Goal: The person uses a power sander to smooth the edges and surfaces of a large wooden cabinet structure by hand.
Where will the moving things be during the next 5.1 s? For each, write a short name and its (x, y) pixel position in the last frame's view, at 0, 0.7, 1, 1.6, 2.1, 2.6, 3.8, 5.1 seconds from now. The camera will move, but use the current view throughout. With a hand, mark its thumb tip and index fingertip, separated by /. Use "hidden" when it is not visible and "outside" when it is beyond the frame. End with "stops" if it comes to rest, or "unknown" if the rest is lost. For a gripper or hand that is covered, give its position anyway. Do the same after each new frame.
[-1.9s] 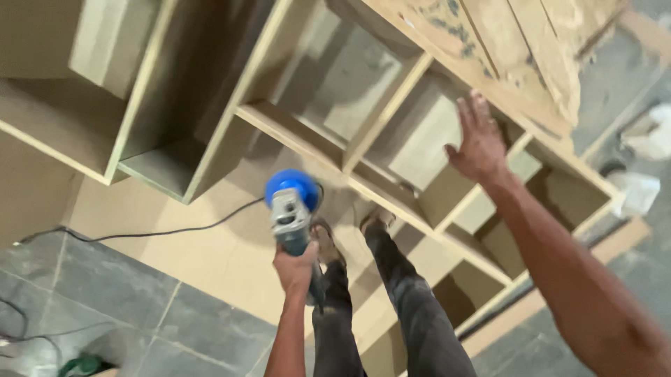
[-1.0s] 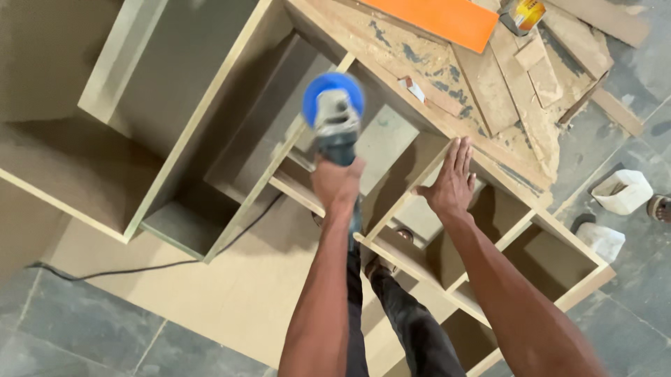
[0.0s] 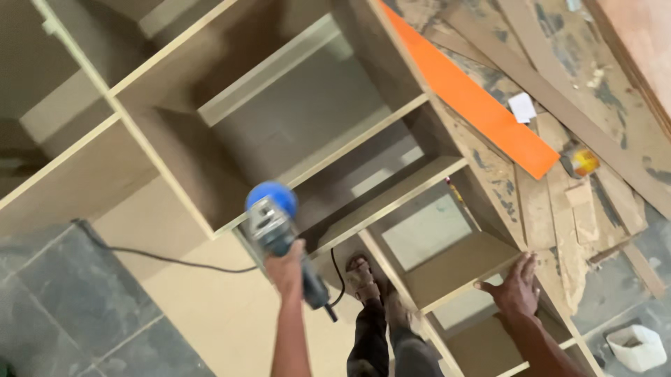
corded power sander with blue disc: (275, 230) (148, 103) (242, 1) outside outside outside (192, 33) outside
left hand: (298, 243)/(283, 244) (177, 117)/(164, 121) (267, 16)/(259, 28) outside outside outside (217, 41)/(207, 50) outside
right hand: (474, 286)/(530, 252) (385, 118)/(422, 61) (388, 123)/(418, 63) (390, 122)/(416, 60) (391, 121)/(418, 62) (389, 120)/(417, 59) (392, 119)/(421, 54) (392, 123)/(419, 60)

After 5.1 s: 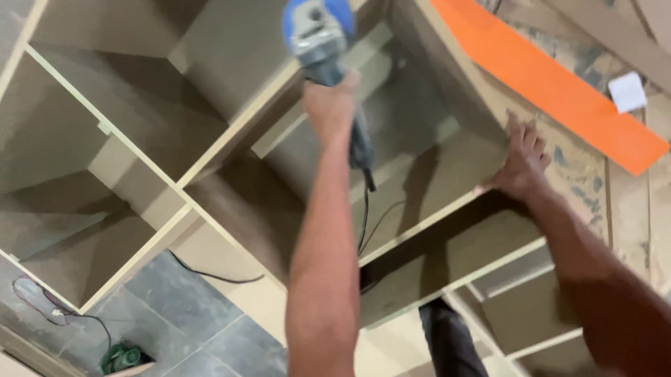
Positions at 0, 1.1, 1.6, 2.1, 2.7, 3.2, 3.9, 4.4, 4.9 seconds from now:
corded power sander with blue disc: (321, 57) (171, 239) (186, 225) (196, 214) (205, 218) (108, 346) (142, 293) (191, 233) (241, 184)
left hand: (355, 70)/(329, 75) (189, 240)/(188, 239) (213, 229)/(218, 230) (217, 227)/(222, 227) (226, 239)/(235, 242) (131, 355)/(110, 359) (157, 300)/(155, 295) (207, 245)/(206, 243) (262, 194)/(248, 193)
right hand: (478, 188)/(514, 110) (372, 260)/(411, 212) (375, 264)/(409, 215) (378, 267)/(414, 216) (384, 263)/(419, 212) (281, 240)/(252, 202) (254, 186)/(217, 156) (467, 209)/(515, 140) (442, 217)/(496, 156)

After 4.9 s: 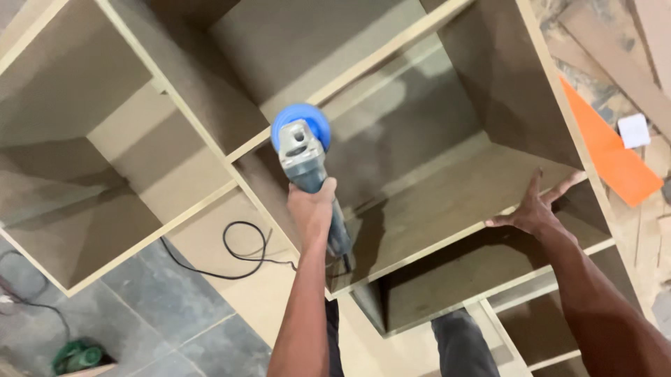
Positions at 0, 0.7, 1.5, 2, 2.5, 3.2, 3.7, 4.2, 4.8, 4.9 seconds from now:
corded power sander with blue disc: (304, 163) (485, 31) (262, 189) (174, 218) (155, 114) (93, 45) (162, 145) (168, 208) (211, 206) (220, 219)
left hand: (328, 176)/(306, 174) (504, 66)/(465, 59) (288, 201)/(281, 203) (199, 234)/(187, 231) (170, 128)/(161, 131) (118, 63)/(116, 71) (178, 162)/(173, 164) (188, 226)/(169, 220) (227, 229)/(210, 218) (238, 241)/(217, 230)
right hand: (484, 222)/(541, 167) (487, 225)/(536, 169) (492, 224)/(538, 170) (323, 126)/(370, 51) (316, 132)/(357, 70) (318, 139)/(356, 78) (323, 129)/(364, 68) (376, 201)/(395, 165) (378, 273)/(400, 270) (376, 272)/(397, 267)

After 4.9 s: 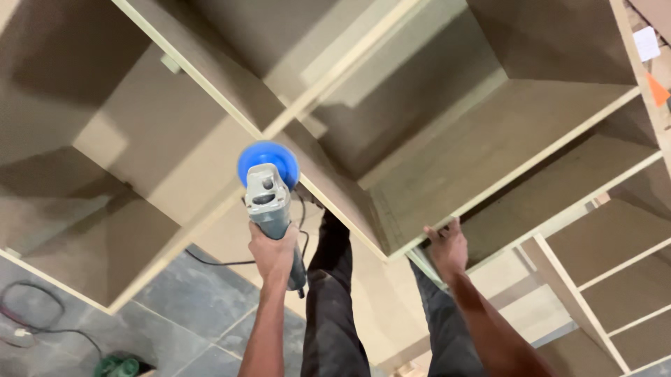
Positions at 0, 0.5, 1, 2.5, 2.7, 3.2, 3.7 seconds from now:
corded power sander with blue disc: (268, 203) (357, 278) (370, 297) (413, 306) (404, 321) outside outside
left hand: (294, 223)/(266, 215) (376, 299)/(349, 290) (388, 319)/(361, 307) (425, 333)/(399, 318) (421, 346)/(394, 330) outside outside
right hand: (425, 230)/(444, 222) (534, 242)/(549, 212) (519, 269)/(538, 231) (541, 276)/(536, 244) (536, 271)/(529, 242) (486, 328)/(486, 300) outside

